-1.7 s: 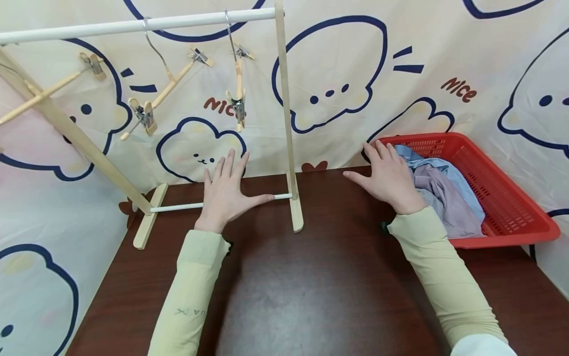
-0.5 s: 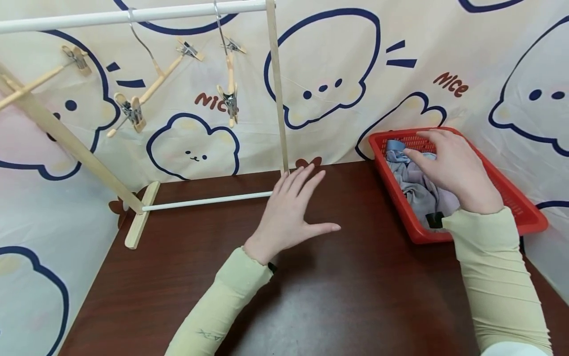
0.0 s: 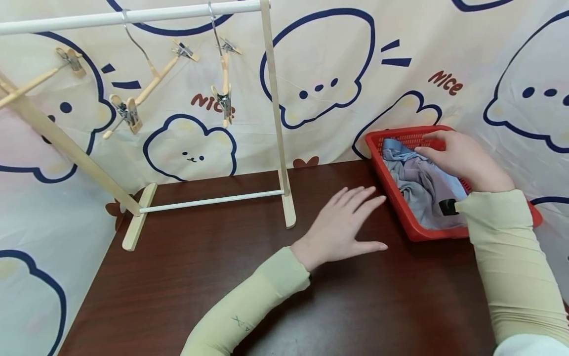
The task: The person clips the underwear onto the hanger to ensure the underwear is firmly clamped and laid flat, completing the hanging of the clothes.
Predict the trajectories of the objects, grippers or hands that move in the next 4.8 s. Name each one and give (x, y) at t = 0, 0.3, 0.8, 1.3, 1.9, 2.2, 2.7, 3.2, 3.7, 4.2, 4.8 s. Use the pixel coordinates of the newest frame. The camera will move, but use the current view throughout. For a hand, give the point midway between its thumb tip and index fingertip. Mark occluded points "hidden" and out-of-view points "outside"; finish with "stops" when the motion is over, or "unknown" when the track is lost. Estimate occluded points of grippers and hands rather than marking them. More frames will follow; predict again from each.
lilac underwear: (436, 186) (436, 186) (436, 186) (435, 188) (433, 189) (435, 184) (440, 173) (434, 165) (423, 161) (408, 165) (390, 170)
left hand: (379, 221) (409, 235) (418, 229) (416, 228) (417, 228) (417, 228) (417, 228) (415, 218) (387, 178) (377, 181) (325, 146)
right hand: (415, 142) (417, 149) (414, 154) (405, 168) (411, 175) (419, 161) (426, 131) (423, 116) (410, 104) (397, 101) (405, 97)

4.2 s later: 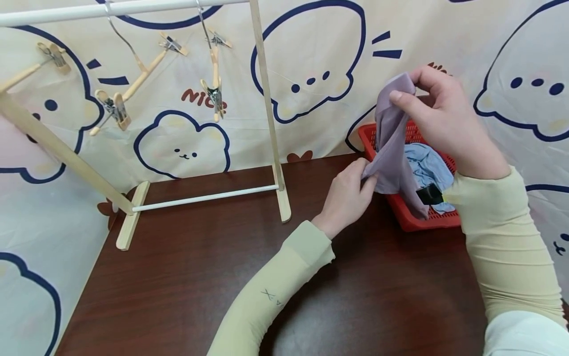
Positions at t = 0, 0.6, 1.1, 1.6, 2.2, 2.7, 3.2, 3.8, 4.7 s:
lilac underwear: (393, 153) (367, 153) (332, 158) (312, 164) (296, 208) (298, 269) (298, 259) stops
left hand: (369, 174) (317, 140) (275, 121) (248, 127) (210, 174) (243, 210) (242, 194) (245, 188) (275, 319)
right hand: (387, 94) (395, 89) (376, 104) (371, 106) (394, 140) (322, 191) (318, 184) (312, 181) (344, 284)

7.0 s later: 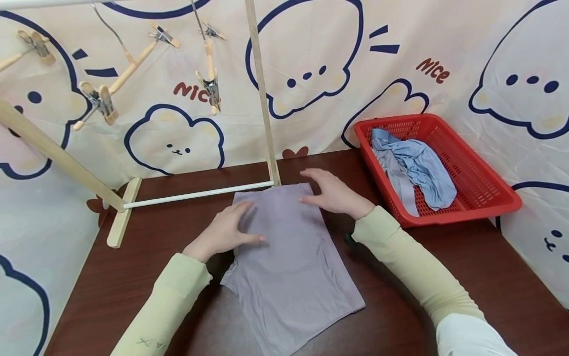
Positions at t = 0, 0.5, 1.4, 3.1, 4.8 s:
left hand: (254, 220) (247, 221) (211, 207) unknown
right hand: (295, 186) (275, 130) (254, 89) stops

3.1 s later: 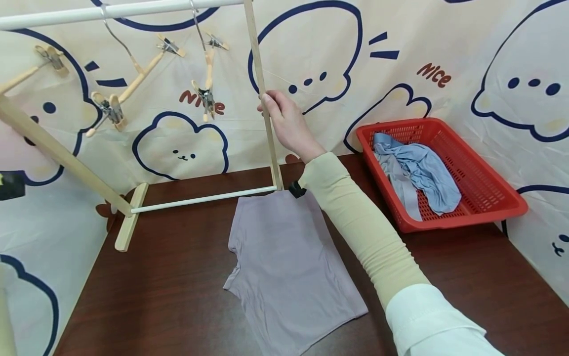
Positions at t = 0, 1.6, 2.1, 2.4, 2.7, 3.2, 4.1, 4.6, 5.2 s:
wooden clip hanger: (4, 87) hidden hidden (33, 112) (69, 135) (119, 163) (176, 185) (214, 195) (254, 199)
right hand: (255, 96) (256, 96) (257, 97) (257, 97) (256, 97) (257, 97) (272, 108) (265, 179) (258, 196)

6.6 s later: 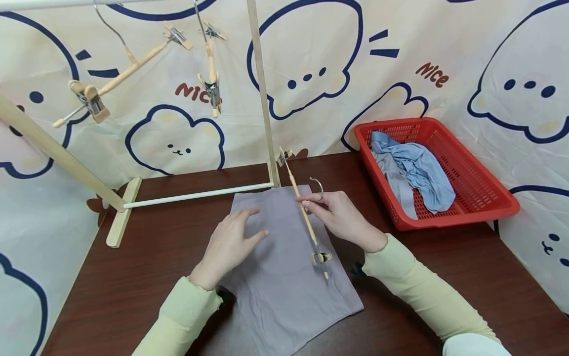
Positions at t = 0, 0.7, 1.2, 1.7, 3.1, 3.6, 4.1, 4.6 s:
wooden clip hanger: (300, 203) (320, 220) (328, 230) stops
left hand: (258, 221) (257, 241) (258, 242) (258, 242) (277, 194) (298, 188) (295, 186) (294, 192)
right hand: (293, 205) (314, 218) (322, 224) (343, 222) (324, 188) (316, 185) (313, 191) (313, 186)

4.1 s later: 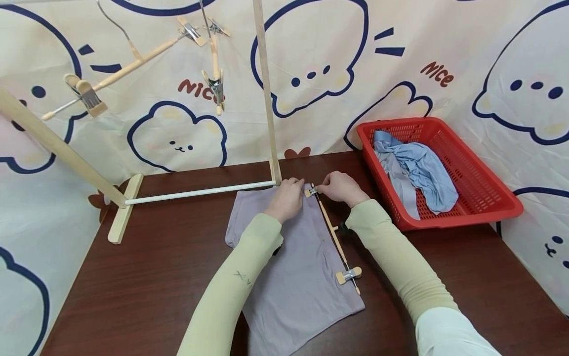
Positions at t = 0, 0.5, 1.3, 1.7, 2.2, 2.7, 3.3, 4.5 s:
left hand: (297, 185) (296, 191) (295, 187) (290, 182) (291, 179) (293, 179) (291, 176) (275, 196)
right hand: (315, 190) (315, 185) (312, 186) (313, 183) (308, 183) (306, 182) (303, 183) (312, 173)

